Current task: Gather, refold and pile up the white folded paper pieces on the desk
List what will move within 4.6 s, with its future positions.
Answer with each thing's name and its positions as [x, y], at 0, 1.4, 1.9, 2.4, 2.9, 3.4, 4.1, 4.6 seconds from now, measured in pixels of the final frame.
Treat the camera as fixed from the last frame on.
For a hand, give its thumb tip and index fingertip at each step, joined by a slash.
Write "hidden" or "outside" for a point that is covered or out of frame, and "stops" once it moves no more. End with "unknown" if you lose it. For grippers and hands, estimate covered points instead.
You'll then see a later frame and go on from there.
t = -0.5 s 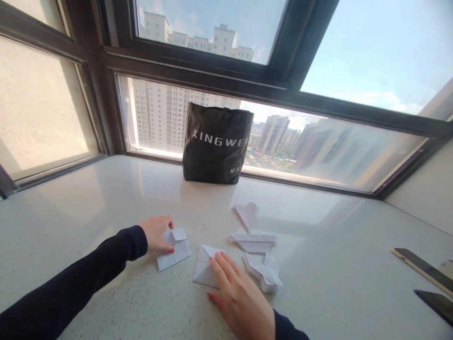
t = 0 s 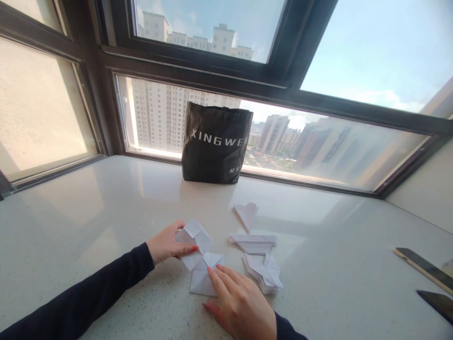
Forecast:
square folded paper with flaps: [193, 244] [198, 242] [198, 239] [207, 250] hidden hidden hidden hidden
square folded paper with diagonal creases: [205, 275] hidden [201, 315] [221, 261] [222, 272] [220, 272] [232, 328] outside
left hand: [200, 247]/[192, 234] [202, 235]/[199, 212] [201, 236]/[207, 231] [211, 262]/[221, 252] [222, 276]/[221, 235] [216, 278]/[221, 255] [210, 265]/[216, 260] [212, 260]/[215, 266]
right hand: [209, 296]/[206, 274] [210, 302]/[215, 289] [203, 335]/[217, 305] [232, 259]/[232, 251] [232, 273]/[232, 248] [230, 275]/[233, 282] [241, 329]/[243, 299] outside/[297, 314]

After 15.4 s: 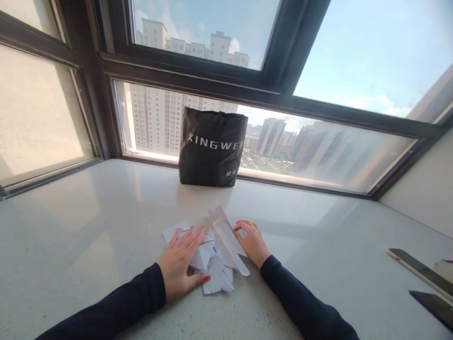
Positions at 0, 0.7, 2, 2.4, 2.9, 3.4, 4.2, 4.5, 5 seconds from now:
long folded paper: [231, 247] [225, 237] [218, 243] [231, 228] hidden hidden hidden hidden hidden
pile of white folded papers: [204, 253] [200, 247] [206, 250] [207, 242] [204, 257] [208, 256] [201, 250] [203, 252] [212, 247]
left hand: [208, 274]/[207, 237] [185, 220]/[180, 206] [195, 261]/[210, 249] [186, 222]/[193, 213] [198, 250]/[198, 229] [199, 272]/[211, 242] [177, 228]/[184, 210] [201, 253]/[201, 229] [195, 234]/[190, 205]
right hand: [234, 232]/[233, 233] [223, 253]/[227, 226] [221, 254]/[215, 244] [240, 225]/[235, 219] [215, 294]/[213, 236] [227, 251]/[226, 226] [231, 231]/[232, 217] [205, 282]/[210, 237] [234, 236]/[233, 213]

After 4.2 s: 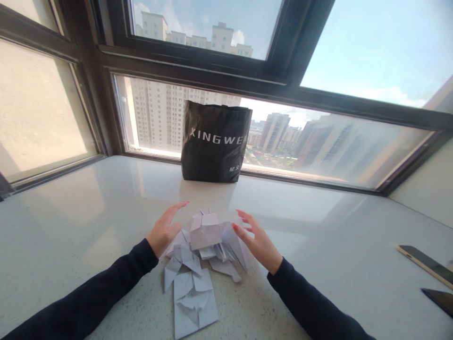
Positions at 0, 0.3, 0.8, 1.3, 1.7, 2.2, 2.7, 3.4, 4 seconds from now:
pile of white folded papers: [205, 246] [207, 248] [216, 243] [203, 263] [207, 264] [204, 247] [210, 257] [215, 253] [212, 234]
left hand: [180, 223]/[188, 205] [205, 248]/[205, 225] [199, 230]/[193, 200] [196, 243]/[193, 225] [206, 255]/[205, 220] [188, 223]/[187, 212] [208, 253]/[208, 221] [200, 267]/[193, 227] [195, 226]/[198, 205]
right hand: [235, 226]/[236, 212] [209, 277]/[214, 232] [239, 232]/[237, 208] [226, 242]/[229, 219] [212, 266]/[211, 234] [240, 224]/[241, 212] [213, 261]/[216, 225] [237, 230]/[239, 218] [243, 223]/[239, 215]

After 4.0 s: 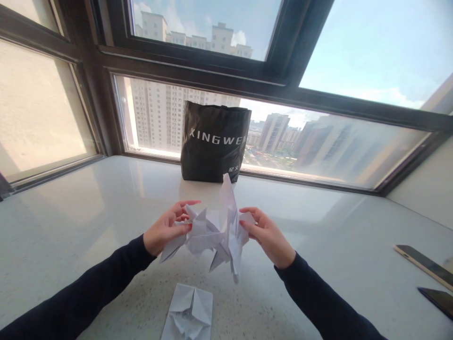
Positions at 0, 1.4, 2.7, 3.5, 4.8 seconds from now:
pile of white folded papers: [211, 233] [210, 256] [216, 268] [219, 264] [212, 262]
left hand: [194, 225]/[198, 204] [180, 285]/[196, 240] [199, 244]/[204, 227] [217, 302]/[227, 281] [190, 233]/[191, 218]
right hand: [242, 223]/[238, 214] [242, 247]/[239, 225] [244, 239]/[237, 226] [237, 244]/[239, 227] [239, 236]/[240, 217]

